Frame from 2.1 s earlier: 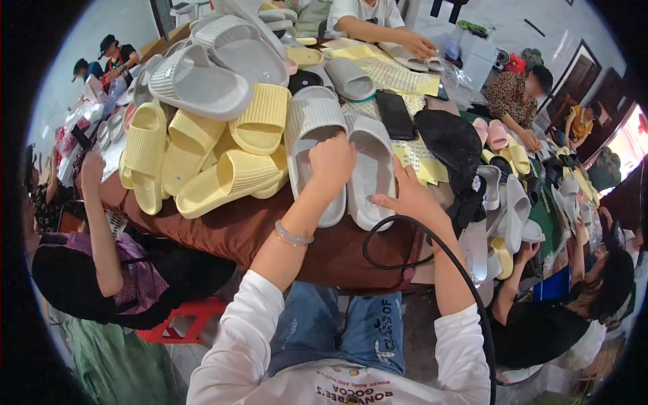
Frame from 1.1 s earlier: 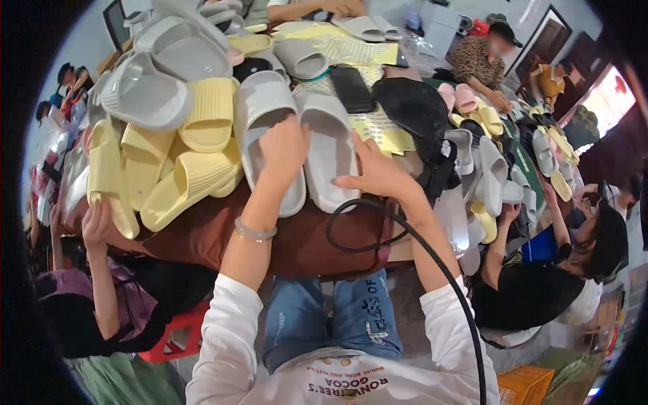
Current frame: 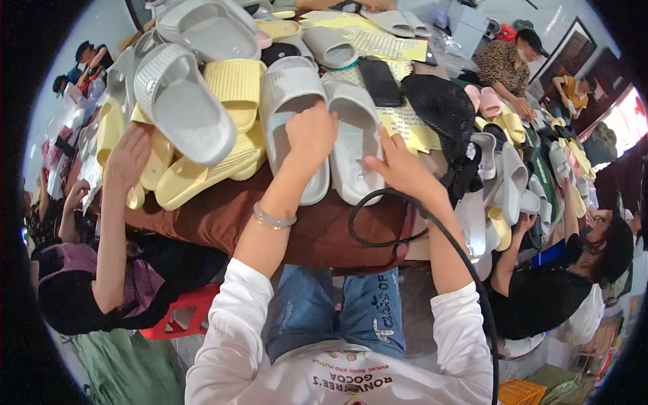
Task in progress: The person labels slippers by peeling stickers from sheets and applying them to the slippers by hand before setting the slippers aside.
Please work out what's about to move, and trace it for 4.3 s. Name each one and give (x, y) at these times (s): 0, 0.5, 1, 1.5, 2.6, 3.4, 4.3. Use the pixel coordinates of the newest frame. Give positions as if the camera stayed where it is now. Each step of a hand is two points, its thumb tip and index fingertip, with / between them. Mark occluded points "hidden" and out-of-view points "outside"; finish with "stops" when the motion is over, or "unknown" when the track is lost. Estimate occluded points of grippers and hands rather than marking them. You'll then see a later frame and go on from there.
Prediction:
right hand: (368, 161)/(383, 129) (358, 175)/(384, 128) (366, 165)/(384, 128) (364, 166)/(383, 128) (366, 172)/(387, 127) (368, 170)/(381, 128) (372, 166)/(379, 136)

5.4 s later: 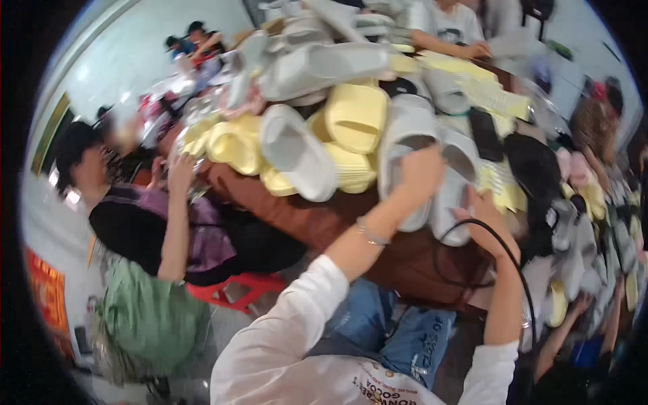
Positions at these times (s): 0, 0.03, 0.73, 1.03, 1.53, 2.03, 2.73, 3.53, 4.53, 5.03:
left hand: (445, 163)/(433, 159) (443, 162)/(431, 158) (438, 159)/(420, 156) (437, 159)/(421, 154) (436, 159)/(420, 153) (437, 160)/(422, 154) (437, 159)/(421, 154) (436, 161)/(423, 155) stops
right hand: (459, 211)/(471, 187) (457, 213)/(471, 187) (456, 213)/(468, 187) (461, 209)/(469, 186) (447, 217)/(471, 185) (453, 211)/(470, 184) (451, 212)/(469, 185) (451, 214)/(470, 185) (454, 209)/(468, 187) (457, 207)/(470, 184)

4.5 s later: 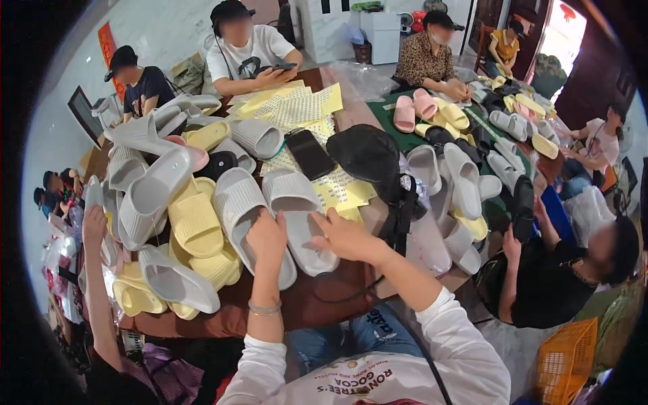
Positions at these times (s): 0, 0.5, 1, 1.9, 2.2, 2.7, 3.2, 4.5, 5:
pair of gray ribbed slippers: (273, 223) (270, 224) (274, 224) (240, 196) (137, 167) (143, 152) (134, 189) stops
yellow sticker sheet: (339, 196) (339, 196) (339, 196) (336, 220) (317, 220) (317, 217) (313, 219) (319, 221) (320, 221)
left hand: (281, 214)/(266, 219) (283, 214)/(269, 216) (281, 214)/(269, 217) (251, 188)/(243, 195) (121, 158)/(115, 157) (118, 179)/(114, 185) (152, 177)/(146, 157) (301, 222)/(288, 206) (305, 224)/(298, 208)
right hand: (316, 242)/(317, 215) (316, 239)/(318, 211) (320, 238)/(318, 210) (336, 203)/(340, 201) (331, 204)/(334, 200) (328, 206)/(333, 204) (327, 207)/(332, 204) (331, 214)/(331, 207) (330, 215)/(331, 206)

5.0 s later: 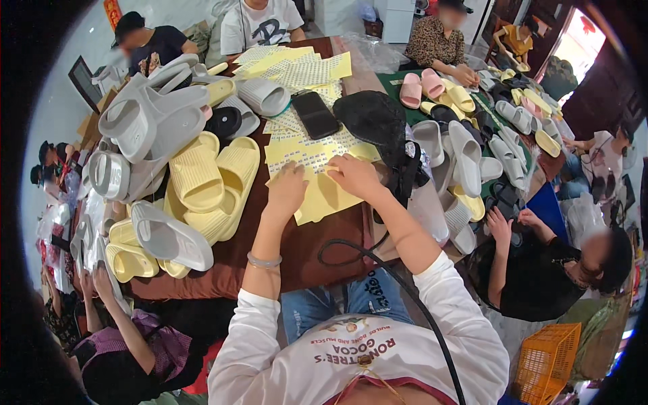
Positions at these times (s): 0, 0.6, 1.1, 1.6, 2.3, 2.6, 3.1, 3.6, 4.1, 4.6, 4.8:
gray ribbed slipper, right foot: (466, 157) (466, 157) (466, 157) (466, 157) (466, 157) (466, 157) (466, 157) (466, 157) (468, 155) (481, 103) (453, 71)
gray ribbed slipper, left foot: (490, 169) (490, 169) (490, 169) (490, 169) (490, 169) (490, 169) (490, 169) (490, 169) (490, 169) (462, 99) (401, 55)
yellow sticker sheet: (320, 180) (319, 181) (312, 183) (313, 183) (316, 183) (315, 179) (315, 181) (321, 183) (324, 181) (318, 183) (310, 200)
left hand: (305, 182)/(299, 166) (313, 186)/(312, 172) (292, 183)/(291, 169) (293, 185)/(291, 172) (292, 183)/(288, 170) (291, 183)/(288, 171) (292, 184)/(287, 171) (291, 183)/(286, 172) (299, 179)/(293, 168) (296, 177)/(290, 165) (309, 165)/(297, 146)
right hand: (332, 174)/(333, 166) (332, 174)/(333, 166) (333, 174)/(333, 164) (333, 174)/(334, 166) (331, 174)/(331, 167) (329, 174)/(330, 168) (329, 176)/(330, 168) (395, 121)/(391, 120) (472, 184)/(475, 182) (484, 146)/(485, 138) (463, 134)/(458, 120)

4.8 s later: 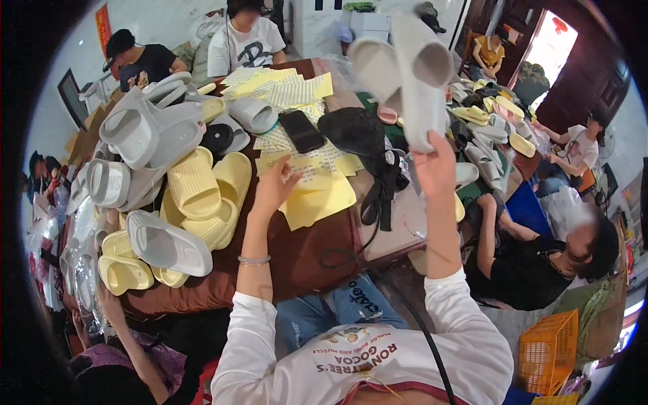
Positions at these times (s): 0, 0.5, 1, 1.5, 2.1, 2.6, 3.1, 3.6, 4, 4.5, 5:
gray ribbed slipper, right foot: (422, 83) (295, 89) (318, 105) (299, 128) (291, 122) (309, 121) (301, 133) (293, 132) (288, 139) (267, 147) (273, 164)
gray ribbed slipper, left foot: (378, 73) (226, 131) (260, 141) (242, 144) (240, 146) (264, 148) (260, 146) (256, 145) (267, 165) (277, 192) (266, 131)
left hand: (298, 175)/(287, 159) (255, 153)/(247, 144) (263, 154)/(261, 151) (245, 161)/(263, 149) (243, 162)/(271, 146) (254, 155)/(255, 162) (253, 156)/(253, 161) (264, 159)/(254, 158) (271, 158)/(267, 156) (258, 153)/(269, 153) (278, 171)/(281, 163)
right hand: (434, 135)/(429, 125) (327, 148)/(322, 130) (324, 153)/(329, 140) (324, 153)/(323, 143) (323, 159)/(322, 144) (327, 157)/(333, 142) (317, 173)/(317, 154) (310, 183)/(301, 160) (308, 187)/(298, 165) (302, 186)/(290, 169) (305, 167)/(287, 163)

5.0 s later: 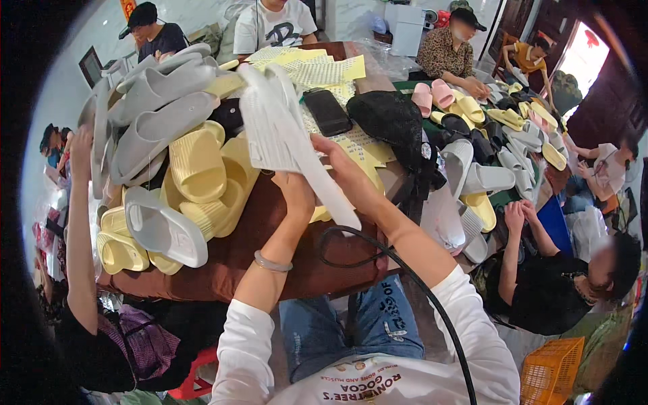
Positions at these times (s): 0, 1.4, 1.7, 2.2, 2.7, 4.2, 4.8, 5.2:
gray ribbed slipper, right foot: (292, 142) (243, 182) (224, 172) (278, 157) (252, 160) stops
gray ribbed slipper, left foot: (287, 101) (289, 138) (284, 135) (239, 107) (310, 178) stops
left hand: (297, 152)/(303, 143) (269, 177)/(287, 160) (265, 176)/(281, 159) (250, 141)/(246, 127) (281, 153)/(271, 148) (285, 154)/(268, 145) stops
right hand: (331, 149)/(310, 143) (323, 161)/(330, 126) (352, 137)/(346, 136) (357, 148)/(356, 143) (347, 166)/(348, 165) (345, 164)/(347, 163) (345, 164)/(347, 163) (352, 160)/(351, 159)

